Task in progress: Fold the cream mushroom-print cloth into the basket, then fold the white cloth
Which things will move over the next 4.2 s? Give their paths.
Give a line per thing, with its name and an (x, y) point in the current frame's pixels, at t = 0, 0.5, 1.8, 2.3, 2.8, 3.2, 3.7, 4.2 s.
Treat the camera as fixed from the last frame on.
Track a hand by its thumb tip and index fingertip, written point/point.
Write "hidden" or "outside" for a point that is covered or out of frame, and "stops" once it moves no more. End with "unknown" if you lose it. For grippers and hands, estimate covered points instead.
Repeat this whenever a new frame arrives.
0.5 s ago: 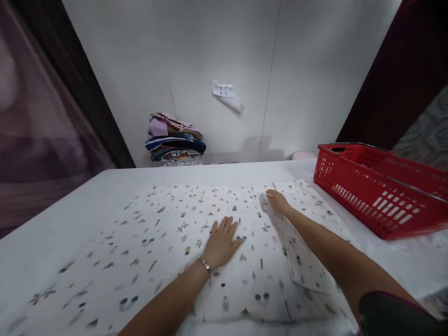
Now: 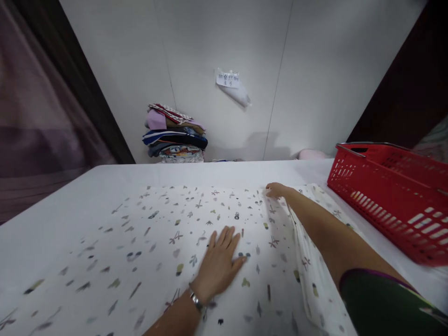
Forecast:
cream patterned cloth: (199, 243) hidden (201, 238) (200, 237) (204, 236) (204, 235) (204, 235) (200, 242)

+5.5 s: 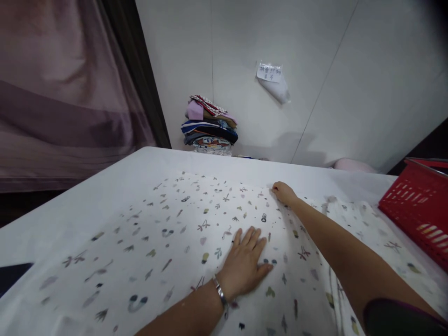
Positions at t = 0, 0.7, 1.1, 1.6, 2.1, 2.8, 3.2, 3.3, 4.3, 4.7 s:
cream patterned cloth: (224, 233) (224, 233) (225, 234) (234, 233) (234, 233) (234, 233) (234, 233) (234, 233) (234, 233) (245, 243)
right hand: (274, 190)/(273, 193) (266, 190)/(267, 190) (261, 187)/(261, 189) (250, 188)/(250, 183) (244, 201)/(245, 191) (345, 302)/(339, 270) outside/(387, 314) outside/(385, 333) outside outside

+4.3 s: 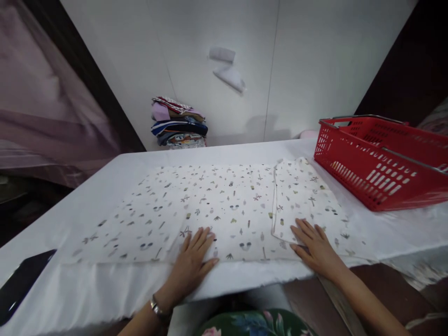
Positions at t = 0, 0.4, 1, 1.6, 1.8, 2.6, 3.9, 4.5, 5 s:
cream patterned cloth: (224, 207) (222, 208) (220, 207) (212, 205) (213, 206) (218, 207) (237, 202) (225, 202) (214, 212)
left hand: (213, 257)/(214, 235) (190, 246)/(186, 229) (223, 237)/(221, 221) (260, 213)/(267, 219) (269, 215)/(269, 220) (267, 220)/(267, 224) (271, 233)/(272, 229) (216, 226)/(221, 221) (119, 224)/(127, 223)
right hand: (294, 245)/(290, 229) (298, 232)/(292, 226) (368, 209)/(359, 203) (274, 242)/(264, 229) (278, 242)/(268, 227) (259, 199)/(265, 202) (266, 201)/(268, 202) (213, 189)/(215, 188) (143, 189)/(143, 187)

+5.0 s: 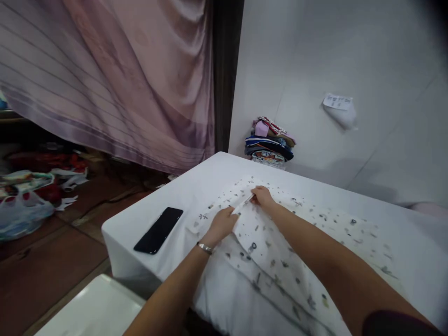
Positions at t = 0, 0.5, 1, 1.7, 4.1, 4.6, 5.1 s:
cream patterned cloth: (283, 245) (261, 235) (258, 231) (252, 226) (317, 230) (394, 142) (394, 257)
left hand: (235, 216)/(238, 218) (201, 214)/(202, 217) (201, 215)/(202, 219) (198, 216)/(198, 221) (244, 195)/(242, 188) (308, 93)/(297, 90) (304, 240)/(294, 234)
right hand: (251, 192)/(253, 190) (233, 189)/(233, 190) (264, 187)/(262, 186) (254, 174)/(254, 173) outside/(430, 305) outside outside

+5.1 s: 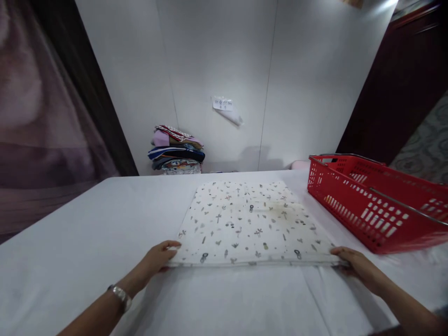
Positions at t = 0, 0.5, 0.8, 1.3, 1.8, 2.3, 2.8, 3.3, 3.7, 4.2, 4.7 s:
cream patterned cloth: (249, 219) (244, 234) (241, 244) (243, 246) (244, 243) (236, 238) (235, 236) (238, 242) (248, 255) (236, 253) (223, 255)
left hand: (178, 249)/(179, 245) (149, 281)/(155, 271) (138, 306)/(146, 290) (189, 211)/(180, 213) (197, 191)/(193, 190) (184, 200)/(174, 197) (172, 245)/(164, 232) (151, 283)/(152, 271) (127, 331)/(130, 314) (134, 322)/(137, 320) (133, 318)/(133, 325)
right hand: (336, 252)/(332, 251) (341, 281)/(341, 283) (343, 292)/(342, 292) (299, 206)/(301, 212) (284, 190)/(287, 191) (278, 195)/(282, 192) (319, 246)/(322, 238) (317, 268)/(313, 254) (222, 317)/(214, 314) (151, 316)/(150, 309) (156, 309)/(151, 306)

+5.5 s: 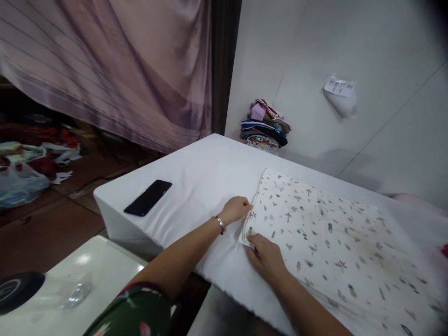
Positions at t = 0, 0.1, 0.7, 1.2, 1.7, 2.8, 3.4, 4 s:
cream patterned cloth: (328, 238) (327, 238) (328, 236) (328, 238) (329, 238) (301, 231) stops
left hand: (250, 209)/(248, 213) (254, 206)/(251, 209) (253, 204)/(253, 206) (258, 203)/(260, 202) (255, 205)/(257, 202) (256, 206)/(257, 207) stops
right hand: (252, 247)/(248, 242) (250, 248)/(246, 243) (249, 248)/(245, 242) (249, 248)/(245, 241) (250, 248)/(245, 241) (264, 185)/(260, 185) (263, 184)/(260, 185) (272, 183)/(269, 185)

